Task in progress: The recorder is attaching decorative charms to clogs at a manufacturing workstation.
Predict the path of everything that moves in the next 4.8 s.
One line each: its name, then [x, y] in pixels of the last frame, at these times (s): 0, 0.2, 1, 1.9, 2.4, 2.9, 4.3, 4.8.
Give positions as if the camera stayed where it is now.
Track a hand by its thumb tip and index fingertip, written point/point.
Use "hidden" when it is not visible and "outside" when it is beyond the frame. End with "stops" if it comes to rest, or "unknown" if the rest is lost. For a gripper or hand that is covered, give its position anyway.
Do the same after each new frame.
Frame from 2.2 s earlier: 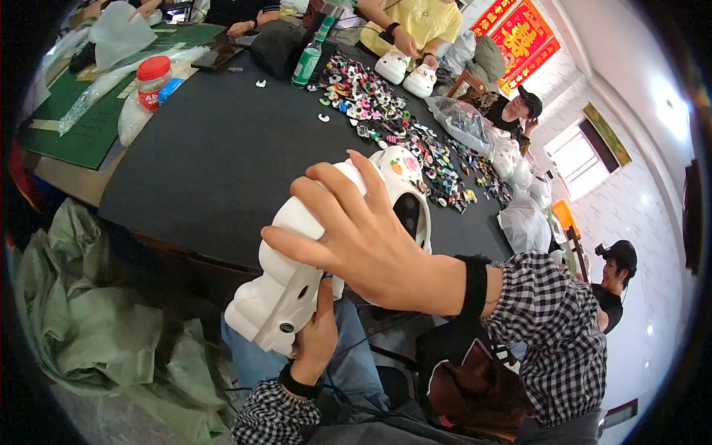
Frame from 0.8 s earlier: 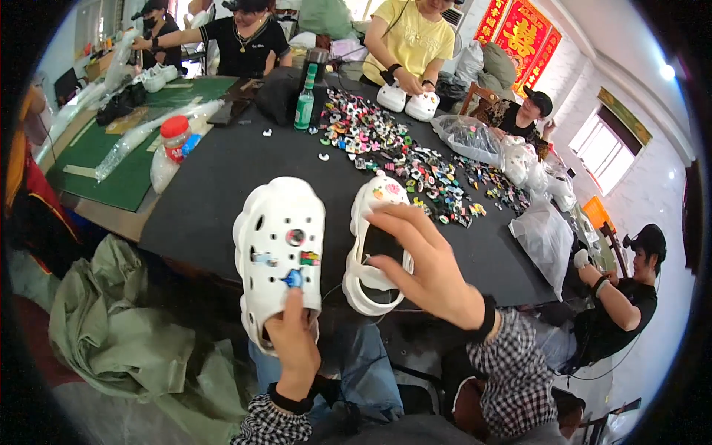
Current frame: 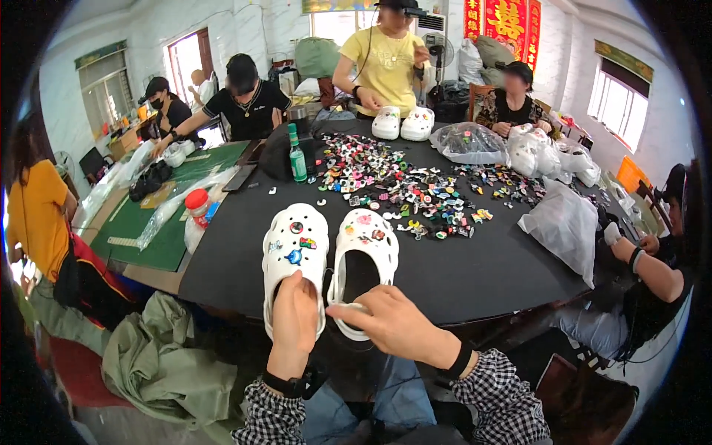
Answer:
white clog with blue charms: [295, 258] [304, 255] [294, 279] [120, 312] [127, 203] [122, 228] stops
white clog with pink charms: [363, 267] [369, 260] [373, 266] [140, 274] [149, 185] [134, 215] stops
green woven sack: [211, 406] [211, 406] [211, 406] [211, 406] [211, 406] [211, 406] [164, 409] [189, 405]
left hand: [296, 272]/[300, 254] [295, 266]/[309, 254] [258, 341]/[247, 318] [167, 358]/[129, 365] [220, 396]/[206, 390] [282, 420]/[256, 418] [169, 444]/[165, 436] [236, 414]/[235, 407]
right hand: [365, 323]/[337, 304] [346, 342]/[332, 319] [317, 326]/[316, 304] [151, 322]/[139, 311] [142, 202]/[134, 188] [164, 342]/[155, 339] [171, 385]/[173, 378] [203, 384]/[176, 359]

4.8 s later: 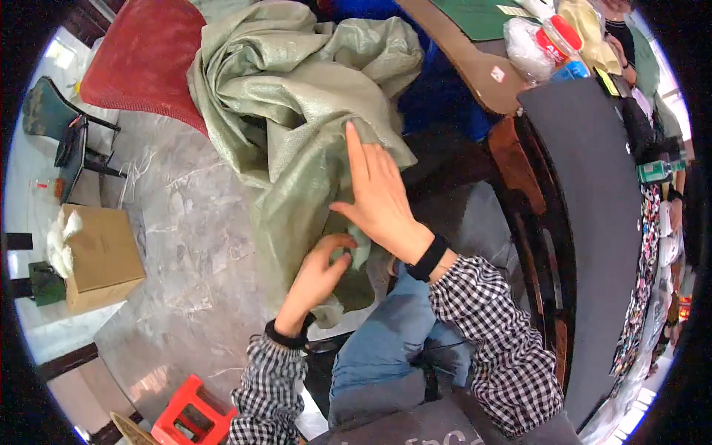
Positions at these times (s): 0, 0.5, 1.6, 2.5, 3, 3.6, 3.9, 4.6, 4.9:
green woven sack: [309, 222] [299, 210] [333, 248] stops
clear plastic slipper bag: hidden hidden [332, 284] [535, 382] [625, 325] [593, 316] [596, 325] [601, 330] [601, 336]
white clog with orange and rainbow charms: hidden hidden hidden [492, 397] [624, 306] stops
white clog with green charms: hidden hidden hidden [576, 364] [627, 331] stops
left hand: [335, 249]/[339, 237] [294, 237]/[290, 229] [309, 258]/[314, 252] [423, 295]/[430, 240] [579, 344]/[614, 294] [528, 349]/[534, 327] [527, 351]/[526, 347] [517, 361]/[538, 334] [512, 353]/[534, 335]
right hand: [346, 189]/[352, 128] [328, 199]/[303, 152] [325, 286]/[342, 259] [573, 428]/[592, 361] [602, 375]/[619, 340] [574, 404]/[584, 408] [530, 396]/[525, 387] [569, 389]/[557, 395] [585, 396]/[574, 401]

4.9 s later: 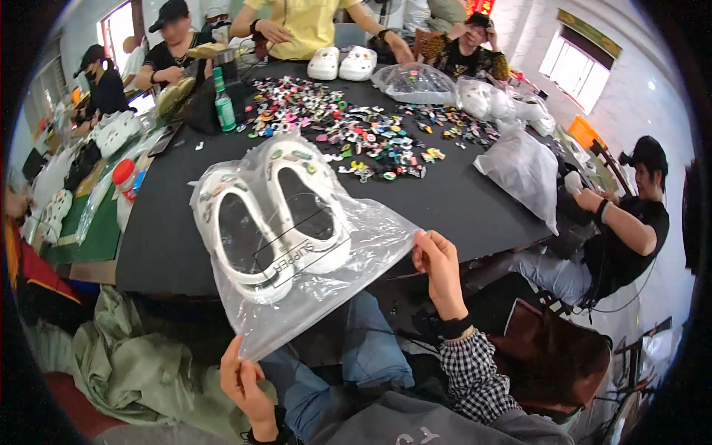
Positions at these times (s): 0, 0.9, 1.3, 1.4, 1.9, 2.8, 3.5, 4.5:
clear plastic slipper bag: [295, 245] [292, 234] [289, 227] [293, 228] [305, 238] [329, 245] [183, 246] [176, 216]
white clog with orange and rainbow charms: [239, 234] [239, 234] [239, 234] [239, 234] [272, 266] [342, 304] [405, 226] [366, 256]
white clog with green charms: [303, 206] [303, 206] [303, 206] [303, 206] [316, 200] [355, 240] [412, 171] [377, 190]
left hand: [243, 361]/[237, 338] [308, 320]/[297, 306] [315, 316]/[310, 312] [337, 316]/[333, 311] [404, 321]/[403, 298] [248, 247]/[235, 224] [98, 286]/[93, 267] [204, 290]/[203, 265]
right hand: [419, 232]/[418, 251] [417, 238]/[420, 256] [349, 327]/[340, 313] [335, 318]/[318, 297] [337, 268]/[337, 227] [422, 274]/[404, 266] [460, 217]/[454, 199] [396, 236]/[412, 222]

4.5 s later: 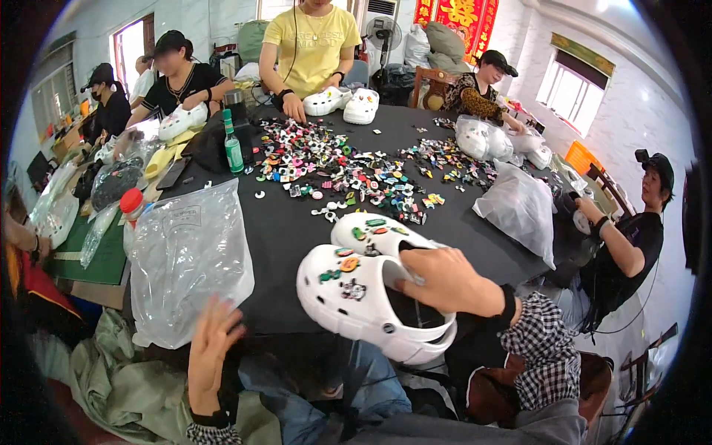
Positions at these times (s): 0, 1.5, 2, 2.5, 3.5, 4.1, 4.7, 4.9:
white clog with orange and rainbow charms: [373, 303] [281, 283] stops
white clog with green charms: [384, 239] [358, 263] [368, 263] [366, 260] [351, 266] [347, 282] [367, 280] [368, 282]
left hand: [217, 327]/[216, 302] [339, 341]/[329, 293] [356, 289]/[350, 264] [340, 265]/[348, 251] [319, 287]/[322, 261] [341, 334]/[336, 332] [371, 341]/[370, 335] [379, 343]/[373, 332]
right hand: [402, 284]/[416, 270] [349, 355]/[358, 306] [345, 366]/[354, 328] [350, 363]/[355, 325] [398, 176]/[391, 175] [382, 182]/[376, 175] [350, 188]/[342, 183] [352, 189]/[349, 178]

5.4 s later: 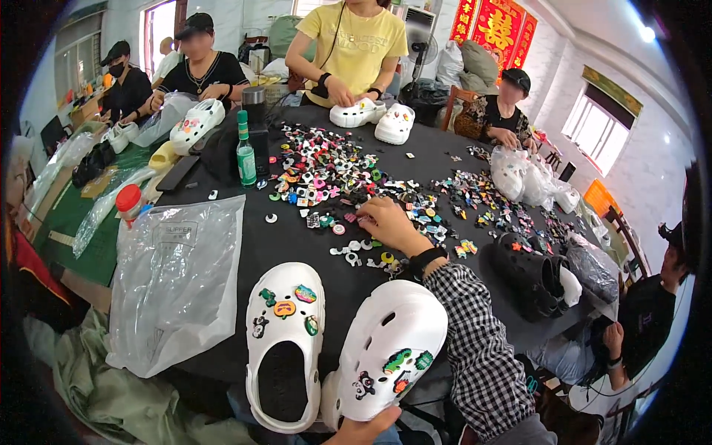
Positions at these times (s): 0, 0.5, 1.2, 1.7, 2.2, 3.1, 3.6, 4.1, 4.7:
white clog with green charms: [387, 356] [392, 353] [388, 345] [387, 346] [387, 346] [384, 346] stops
small shoe charm: hidden hidden hidden hidden [337, 207] [365, 220] [394, 229] [431, 322] [406, 332]
left hand: [398, 412]/[395, 388] [395, 405]/[392, 376] [409, 386]/[409, 369] [391, 385]/[385, 406] [395, 392]/[397, 381] [402, 386]/[402, 366] [382, 368]/[391, 351] [377, 365]/[379, 335] [377, 362]/[382, 335]
right hand: [365, 222]/[360, 216] [342, 234]/[340, 227] [382, 227]/[383, 222] [344, 210]/[338, 201] [345, 205]/[342, 202] [375, 219]/[369, 213] [403, 227]/[395, 223] [433, 327]/[433, 314] [417, 333]/[416, 324]

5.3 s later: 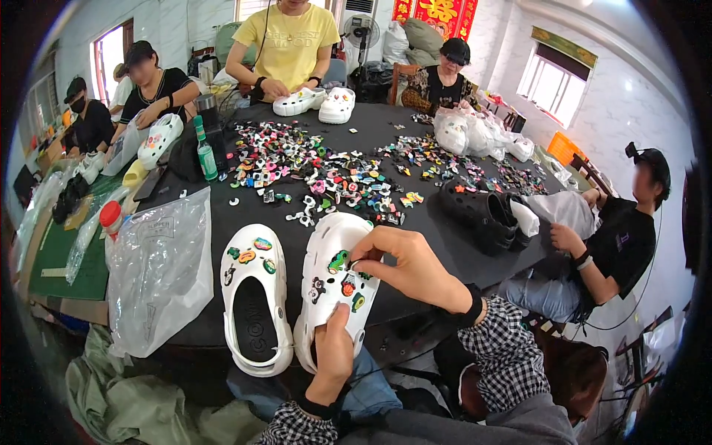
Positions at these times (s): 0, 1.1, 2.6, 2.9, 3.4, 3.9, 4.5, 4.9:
white clog with green charms: [337, 287] [339, 286] [341, 292] [339, 293] [341, 289] [330, 287] [330, 291] [319, 289]
small shoe charm: [350, 265] [370, 257] [357, 269] [357, 273] [360, 266] hidden hidden hidden
left hand: [342, 304]/[345, 282] [338, 298]/[343, 277] [350, 306]/[353, 290] [353, 311]/[354, 296] [358, 309]/[357, 292] [354, 325]/[329, 289] [228, 325]/[251, 296] [228, 287]/[244, 273]
right hand: [360, 269]/[359, 257] [381, 263]/[375, 251] [368, 273]/[362, 251] [359, 269]/[320, 214] [364, 274]/[353, 212] [340, 311]/[356, 235] [337, 316]/[349, 244] [329, 299]/[313, 249]

